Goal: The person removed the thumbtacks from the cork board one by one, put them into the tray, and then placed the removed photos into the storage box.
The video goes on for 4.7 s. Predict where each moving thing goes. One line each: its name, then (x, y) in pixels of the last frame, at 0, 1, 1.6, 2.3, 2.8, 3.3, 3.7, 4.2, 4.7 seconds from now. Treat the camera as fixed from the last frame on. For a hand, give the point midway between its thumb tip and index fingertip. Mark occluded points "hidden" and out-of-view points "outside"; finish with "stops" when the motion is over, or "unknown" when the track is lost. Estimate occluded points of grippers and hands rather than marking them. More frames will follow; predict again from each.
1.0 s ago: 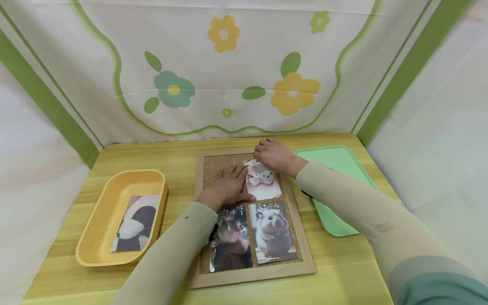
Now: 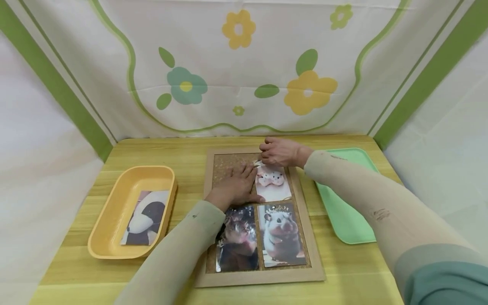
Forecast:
right hand: (265, 161) (266, 160) (263, 160) (265, 160) (265, 160) (265, 160) (264, 159) (271, 152) (284, 148)

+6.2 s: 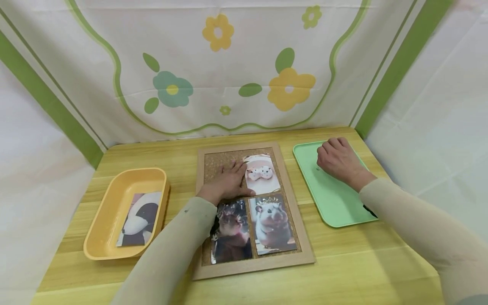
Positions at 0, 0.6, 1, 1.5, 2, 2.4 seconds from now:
right hand: (326, 154) (329, 162) (330, 164) (327, 161) (295, 162) (276, 171)

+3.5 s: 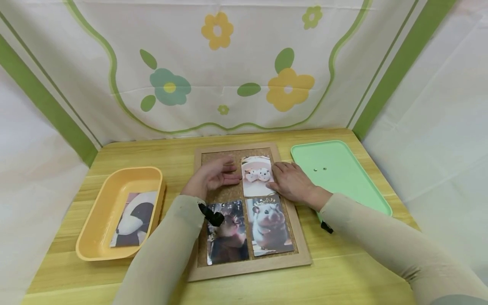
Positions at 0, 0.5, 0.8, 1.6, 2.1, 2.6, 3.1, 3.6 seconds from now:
pink photo of two white hamsters: (258, 175) (258, 175) (259, 174) (257, 175) (251, 171) (245, 169) (236, 168) (232, 166)
left hand: (232, 159) (239, 158) (243, 159) (249, 169) (242, 166) (233, 164) (226, 163) (220, 162)

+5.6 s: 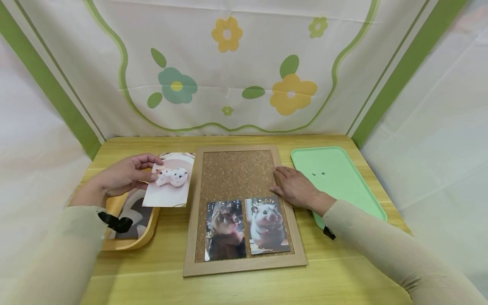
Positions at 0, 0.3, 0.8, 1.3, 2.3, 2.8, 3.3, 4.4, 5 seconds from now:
pink photo of two white hamsters: hidden (157, 182) (142, 187) (126, 195) (128, 207) (133, 209) (134, 210) stops

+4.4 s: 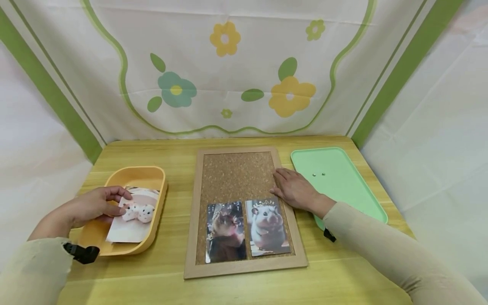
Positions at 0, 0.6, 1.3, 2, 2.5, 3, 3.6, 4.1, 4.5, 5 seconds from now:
left hand: (126, 209) (123, 210) (117, 203) (157, 197) (197, 216) (214, 227) (216, 231) stops

